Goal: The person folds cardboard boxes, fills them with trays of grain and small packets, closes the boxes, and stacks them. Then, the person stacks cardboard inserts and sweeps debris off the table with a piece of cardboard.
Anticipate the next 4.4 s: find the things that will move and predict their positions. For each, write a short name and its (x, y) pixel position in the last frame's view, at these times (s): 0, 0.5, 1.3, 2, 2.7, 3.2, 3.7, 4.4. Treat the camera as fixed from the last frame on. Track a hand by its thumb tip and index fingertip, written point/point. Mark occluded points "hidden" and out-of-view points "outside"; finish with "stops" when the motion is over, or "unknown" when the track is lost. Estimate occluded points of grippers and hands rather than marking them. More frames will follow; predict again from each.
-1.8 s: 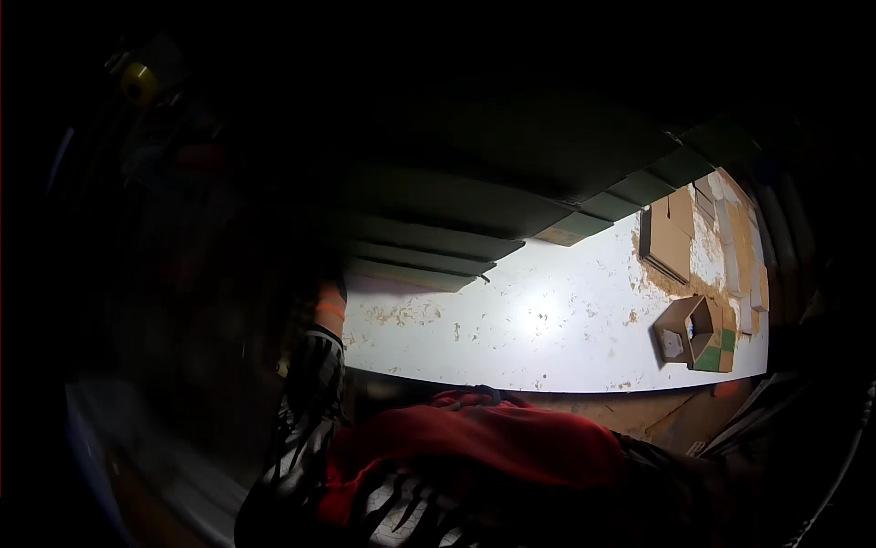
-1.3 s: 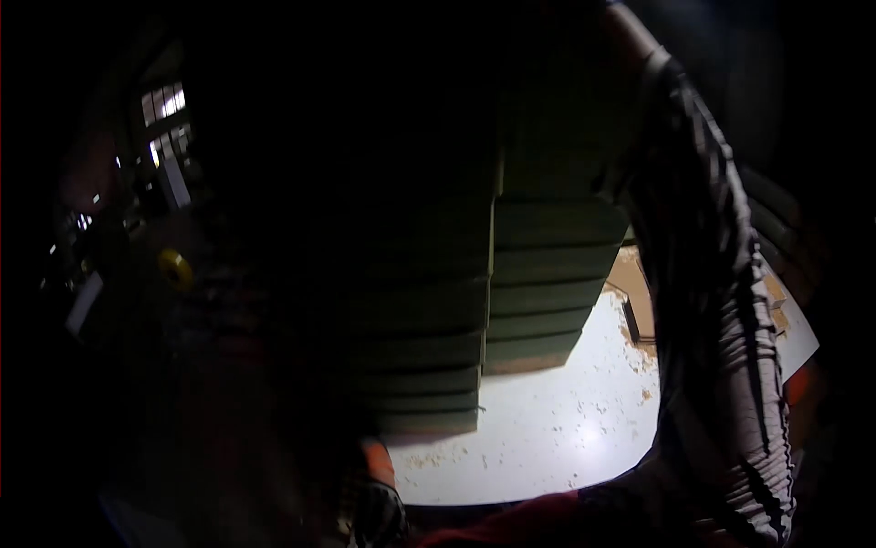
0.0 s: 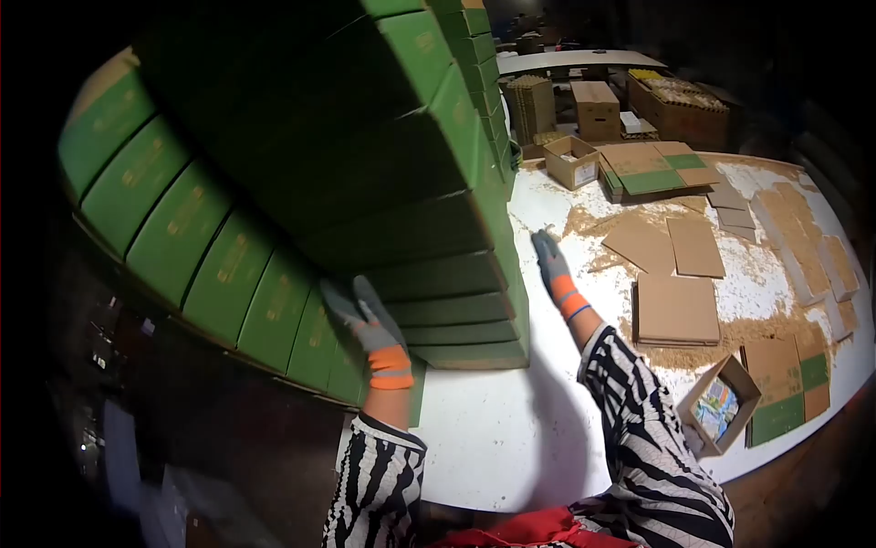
tall stack of green boxes: (404, 205) (363, 165) (509, 259) (520, 295) (506, 302) (301, 305) (258, 319) (268, 377)
left hand: (333, 312)/(326, 298) (330, 278)/(305, 276) (389, 353)/(344, 344) (417, 434)/(340, 412) unknown
right hand: (535, 239)/(539, 231) (512, 225)/(499, 236) (610, 307)/(591, 302) (626, 346)/(613, 340) (577, 392)/(567, 384) (548, 400)/(541, 387) (488, 406)/(496, 386) (441, 403)/(449, 387)

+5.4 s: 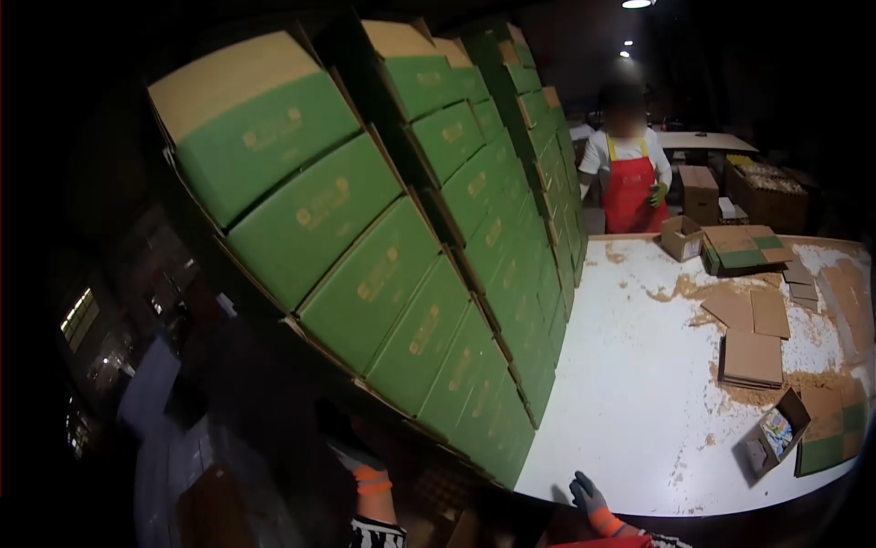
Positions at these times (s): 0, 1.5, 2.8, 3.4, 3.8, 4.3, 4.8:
tall stack of green boxes: (363, 281) (380, 285) (371, 375) stops
green and brown cardboard box: (828, 427) (828, 427) (828, 427) (828, 427) (844, 421) (835, 424) (859, 396)
left hand: (324, 435)/(322, 409) (367, 395)/(354, 380) (357, 397)/(341, 381) (579, 532)/(586, 530) (818, 467)/(814, 455) (829, 422)/(805, 428) (852, 394)/(831, 397)
right hand: (571, 487)/(578, 474) (291, 86)/(302, 72) (524, 281)/(511, 235) (722, 518)/(721, 506) unknown

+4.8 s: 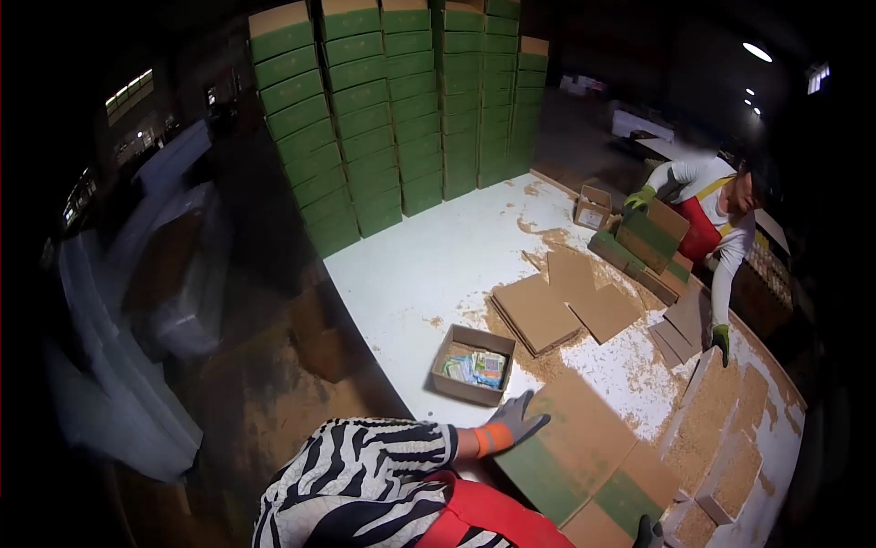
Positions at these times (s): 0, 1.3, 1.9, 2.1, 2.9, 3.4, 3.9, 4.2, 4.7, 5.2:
green and brown cardboard box: (586, 466) (596, 478) (571, 484) (584, 474) (561, 463) (554, 458) (571, 469) (565, 480) (583, 457) (581, 462)
white foam tray of grain: (732, 477) (732, 477) (732, 477) (732, 477) (736, 480) (701, 524) (669, 489) (597, 469) (571, 457) (571, 457)
left hand: (549, 422)/(531, 392) (588, 450)/(584, 426) (582, 438)/(569, 392) (570, 431)/(548, 413) (551, 416)/(552, 400) (551, 415)/(549, 405) (561, 420)/(556, 413) (545, 410)/(555, 424) (534, 390)/(537, 372) (486, 416)/(489, 408)
right hand: (662, 514)/(661, 510) (606, 540)/(621, 525) (611, 478)/(633, 452) (636, 489)/(635, 477) (708, 504)/(725, 500) outside (700, 531)/(703, 514) (635, 491)/(661, 472) (610, 465)/(621, 469) (514, 332)/(525, 298)

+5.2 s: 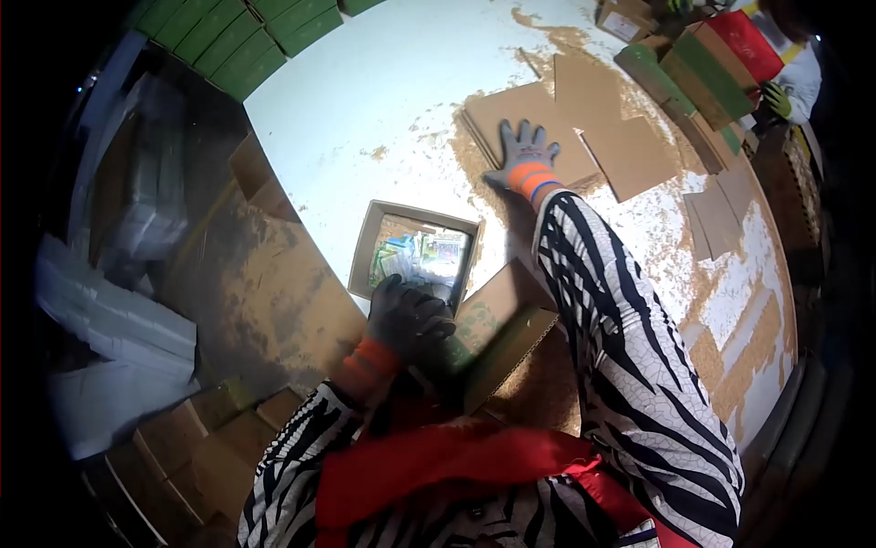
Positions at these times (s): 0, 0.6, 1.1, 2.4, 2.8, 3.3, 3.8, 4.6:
green and brown cardboard box: (527, 363) (527, 363) (527, 363) (500, 360) (502, 359) (549, 417) (570, 412) (542, 166)
stack of cardboard inserts: (527, 137) (659, 283) stops
cardboard insert sheet: hidden (693, 269) (699, 358) (559, 162) (491, 160) (599, 377) (572, 416) (545, 169)
left hand: (434, 328)/(439, 314) (425, 271)/(425, 259) (421, 282)/(415, 273) (513, 397)/(541, 350) (519, 400)/(543, 354) (510, 394)/(525, 364) (513, 368)/(514, 343) (470, 315)/(469, 286)
right hand: (491, 174)/(513, 120) (696, 313)/(704, 293) (688, 426)/(700, 406) (581, 165)/(590, 170) (530, 170)/(543, 167) (623, 451)/(622, 425) (630, 451)/(648, 427) (586, 212)/(599, 218)

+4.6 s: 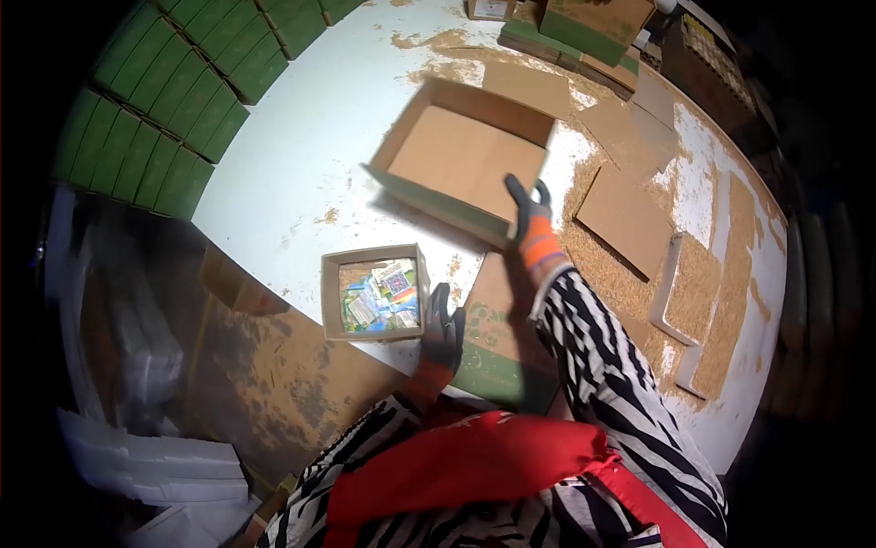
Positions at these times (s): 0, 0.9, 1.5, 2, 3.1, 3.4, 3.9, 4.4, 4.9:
green and brown cardboard box: (463, 162) (417, 153) stops
green and brown cardboard box: (513, 336) (559, 360) (624, 377) (580, 384) (564, 398) (605, 391) (496, 351) (499, 349) (520, 338)
white foam tray of grain: (708, 359) (708, 359) (708, 359) (708, 359) (708, 359) (708, 359) (708, 359) (688, 408) (691, 444)
cardboard insert sheet: (463, 162) (417, 153) stops
left hand: (457, 312)/(445, 289) (475, 319)/(452, 306) (543, 398)/(546, 363) (551, 348)/(545, 322) (535, 393)/(514, 350) (572, 425)/(568, 364) (475, 308)/(472, 290) (493, 316)/(486, 312) (506, 308)/(506, 305)
right hand: (515, 181)/(533, 182) (630, 364)/(650, 352) (688, 359)/(686, 346) (603, 441)/(634, 413) (588, 448)/(615, 408) (682, 402)/(668, 380) (652, 443)/(683, 427) (684, 441)/(690, 461) (694, 494)/(692, 477)

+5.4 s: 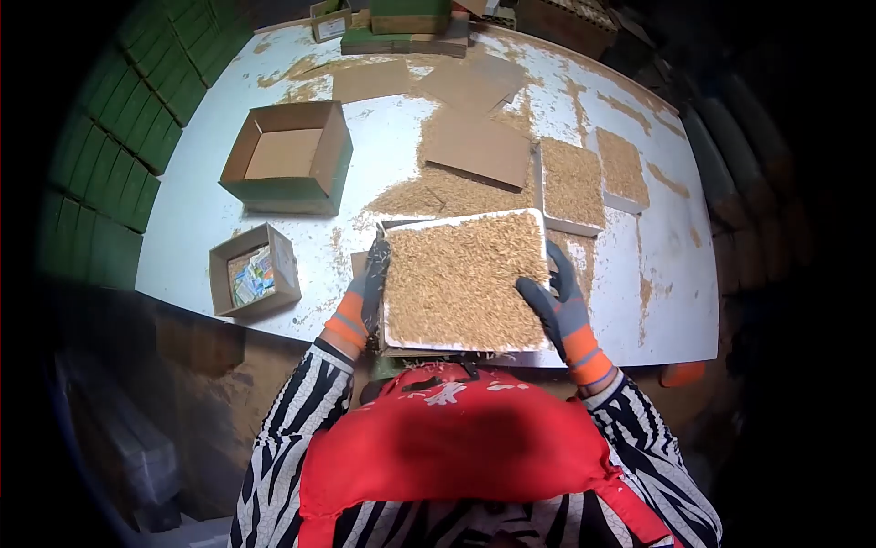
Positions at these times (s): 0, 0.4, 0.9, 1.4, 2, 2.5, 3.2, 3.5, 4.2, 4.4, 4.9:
green and brown cardboard box: (458, 295) (461, 283) (464, 296) (464, 296) (464, 296) (462, 291) (434, 144) (296, 131) (279, 127) stops
green and brown cardboard box: (360, 264) (360, 264) (360, 264) (360, 264) (360, 264) (360, 264) (360, 264) (360, 264) (441, 297) (456, 288) (519, 274)
cardboard insert sheet: hidden hidden (473, 142) (496, 131) (453, 217) (473, 285) (442, 155) (287, 135) (268, 128) stops
small printed packet: hidden hidden hidden (255, 272) (462, 289) hidden hidden hidden hidden hidden hidden
left hand: (383, 250)/(396, 251) (362, 245)/(364, 237) (266, 273)/(262, 268) (246, 270)/(244, 275) (384, 280)/(394, 250) (410, 303)/(392, 282) (218, 192)/(220, 185) (206, 176)/(239, 178) (337, 261)/(333, 256) (344, 271)/(348, 268) (385, 302)/(393, 289)
right hand: (524, 284)/(549, 245) (499, 234)/(514, 231) (507, 172)/(497, 149) (537, 171)/(533, 158) (515, 273)/(485, 252) (533, 263)/(531, 245) (477, 165)/(443, 161) (336, 127)/(342, 130) (523, 267)/(543, 259) (535, 260)/(544, 255) (588, 251)/(621, 223)

